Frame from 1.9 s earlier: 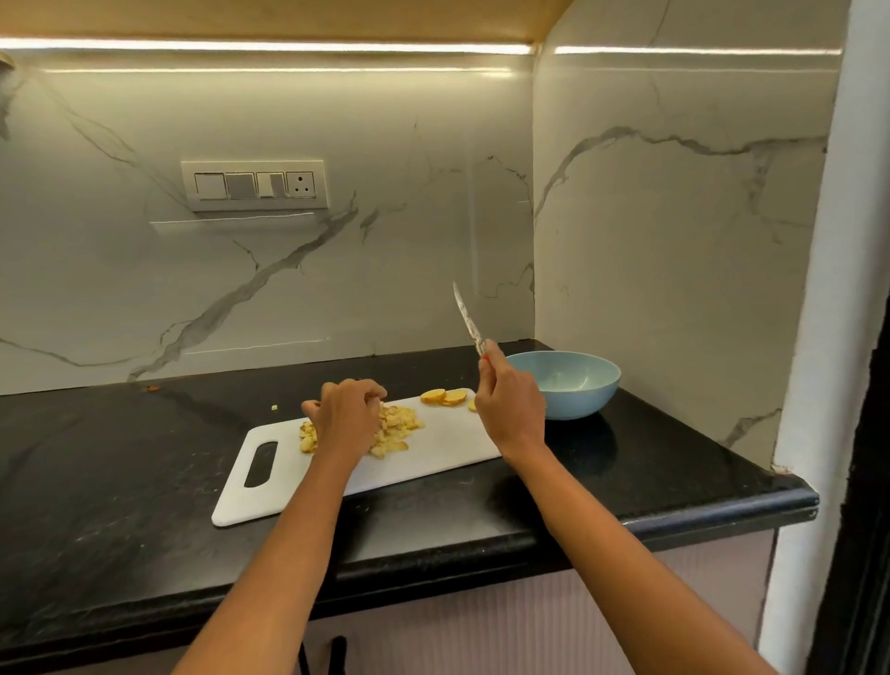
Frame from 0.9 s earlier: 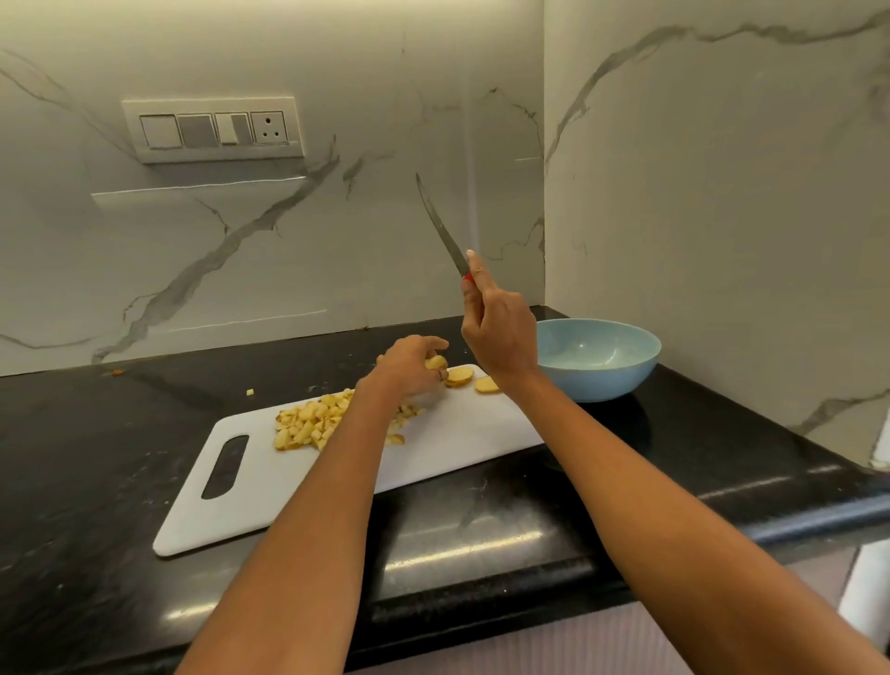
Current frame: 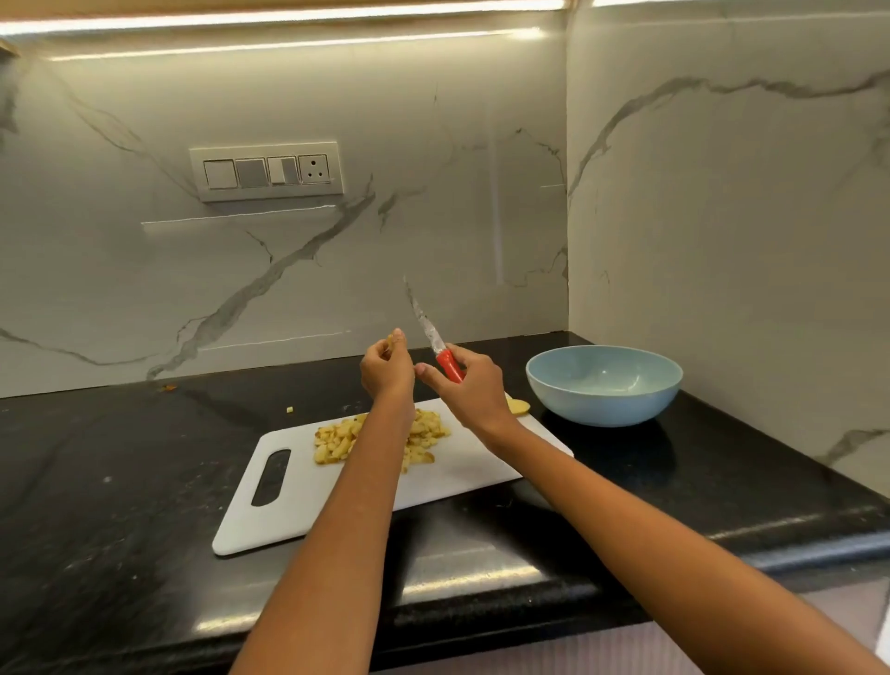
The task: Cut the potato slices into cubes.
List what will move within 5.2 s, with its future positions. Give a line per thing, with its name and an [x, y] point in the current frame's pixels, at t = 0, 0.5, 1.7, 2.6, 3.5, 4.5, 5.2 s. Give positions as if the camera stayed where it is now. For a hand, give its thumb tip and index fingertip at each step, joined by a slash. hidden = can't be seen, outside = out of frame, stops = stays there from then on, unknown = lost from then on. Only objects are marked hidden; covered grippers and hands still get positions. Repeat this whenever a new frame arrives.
red-handled knife: [435, 341] [474, 329] [514, 438] [516, 439] [510, 446] [513, 445] [515, 440]
round potato slice: [391, 341] [434, 362] [482, 434] stops
left hand: [392, 332]/[396, 340] [447, 358]/[423, 346] [495, 430]/[469, 396] [487, 431]/[472, 394] [489, 428]/[469, 395] [482, 429]/[475, 423] [471, 419]/[465, 410]
right hand: [417, 361]/[434, 353] [473, 336]/[468, 360] [523, 448]/[526, 448] [524, 453]/[526, 446] [526, 470]/[521, 455] [523, 456]/[526, 454] [527, 453]/[529, 458]

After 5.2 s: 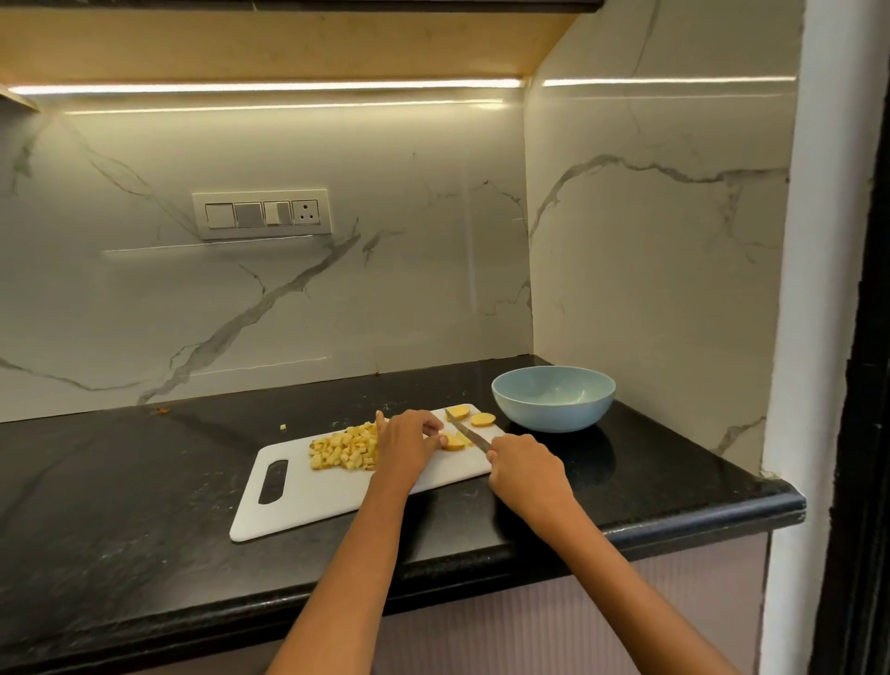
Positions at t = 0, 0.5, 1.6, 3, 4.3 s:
red-handled knife: [481, 443] [474, 449] [471, 449] [492, 418] [476, 448]
left hand: [445, 428]/[441, 421] [446, 433]/[445, 432] [443, 432]/[443, 430] [441, 444]/[478, 431] [449, 449]/[444, 429]
right hand: [490, 452]/[493, 457] [482, 456]/[487, 458] [478, 454]/[481, 456] [495, 424]/[496, 426] [479, 466]/[478, 458]

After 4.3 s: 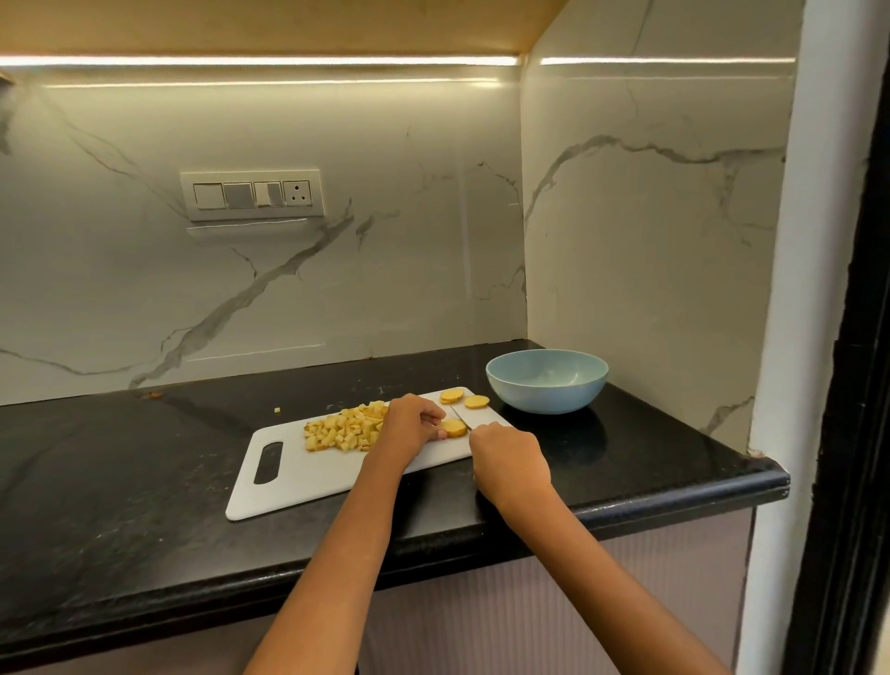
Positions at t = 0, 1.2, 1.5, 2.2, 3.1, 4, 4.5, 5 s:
left hand: [444, 431]/[439, 411] [456, 426]/[455, 426] [458, 426]/[455, 422] [449, 426]/[442, 415] [448, 430]/[446, 424] [445, 427]/[443, 419] stops

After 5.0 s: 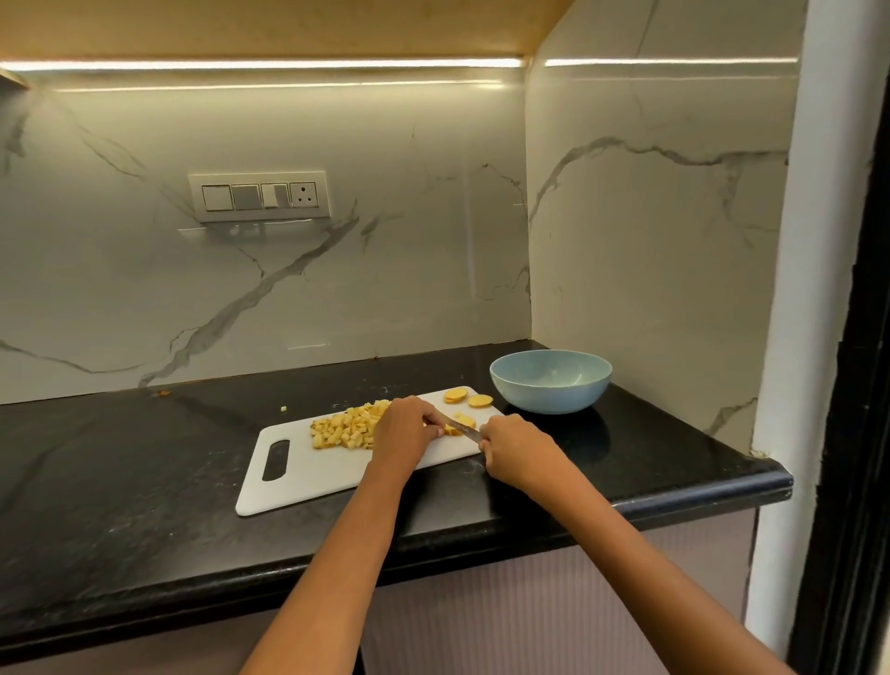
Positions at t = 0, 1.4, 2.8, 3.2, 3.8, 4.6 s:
red-handled knife: [473, 434] [468, 434] [463, 404] [465, 394] [474, 386] [475, 346]
round potato slice: [459, 425] [460, 424] [428, 429] [418, 428] [420, 428] [417, 414]
left hand: [441, 422]/[443, 418] [448, 422]/[450, 420] [434, 410]/[436, 407] [440, 422]/[427, 424] [419, 404]/[421, 398] [416, 404]/[424, 404]
right hand: [478, 445]/[481, 443] [476, 446]/[480, 442] [469, 408]/[471, 416] [471, 401]/[470, 405] [480, 391]/[476, 392] [479, 358]/[478, 346]

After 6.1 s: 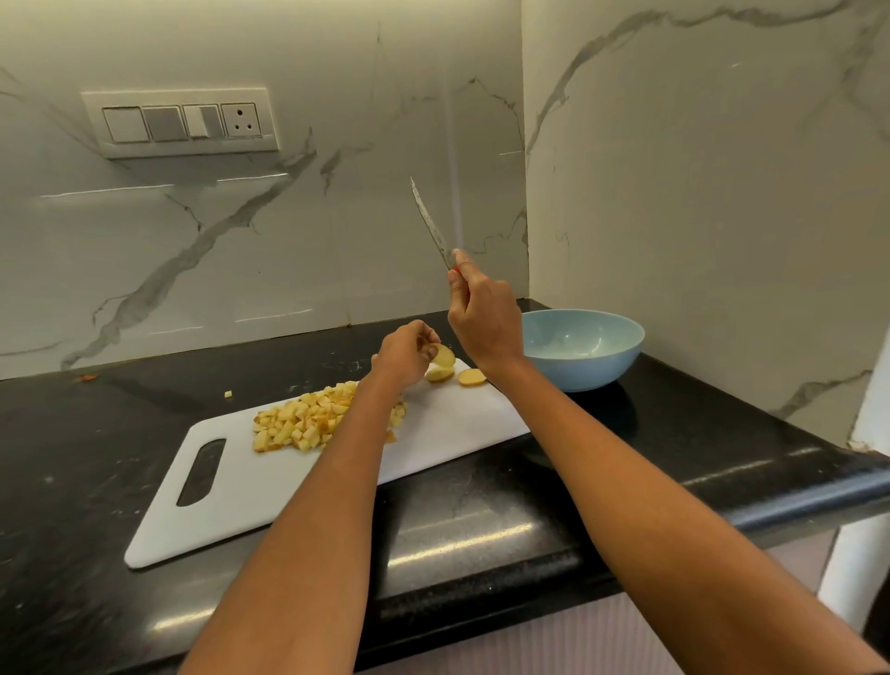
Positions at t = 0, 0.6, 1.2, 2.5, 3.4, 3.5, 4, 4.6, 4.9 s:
red-handled knife: [445, 255] [442, 281] [479, 408] [475, 425] [477, 430] [476, 433] stops
round potato slice: [441, 358] [449, 417] [458, 417] [456, 418] [461, 413] stops
left hand: [428, 349]/[437, 346] [443, 384]/[442, 385] [459, 410]/[449, 394] [457, 409]/[449, 407] [441, 405]/[439, 404] stops
right hand: [452, 268]/[460, 243] [450, 293]/[447, 282] [492, 422]/[493, 421] [489, 444]/[483, 427] [488, 455]/[490, 435] [486, 456]/[488, 434] [485, 450]/[481, 436] [482, 456]/[482, 441] [480, 458]/[478, 435]

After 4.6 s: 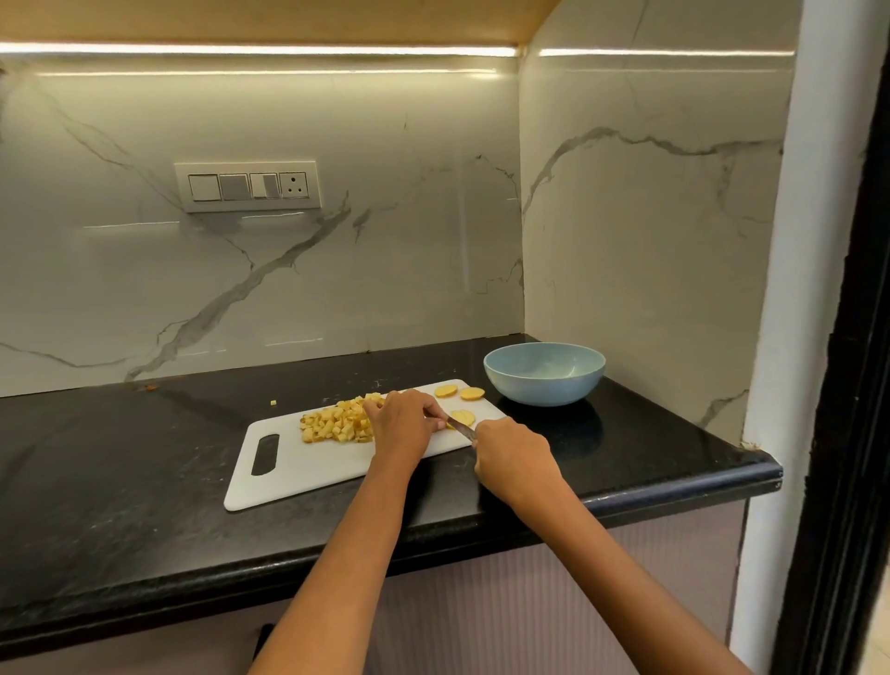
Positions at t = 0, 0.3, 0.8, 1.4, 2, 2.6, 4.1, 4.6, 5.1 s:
red-handled knife: [469, 433] [468, 431] [457, 426] [485, 399] [490, 419] [482, 421] [469, 430] [468, 425] [467, 433]
left hand: [442, 411]/[444, 411] [442, 411]/[444, 410] [441, 411]/[442, 412] [435, 417]/[475, 407] [458, 420]/[445, 412] [459, 415]/[442, 409] [450, 416]/[443, 415] [449, 415]/[441, 413] [440, 414]/[441, 412]
right hand: [475, 445]/[476, 436] [474, 447]/[473, 432] [470, 443]/[467, 436] [490, 404]/[490, 414] [495, 435]/[499, 428] [487, 439]/[492, 428] [478, 443]/[479, 428] [479, 437]/[477, 425] [470, 443]/[475, 436]

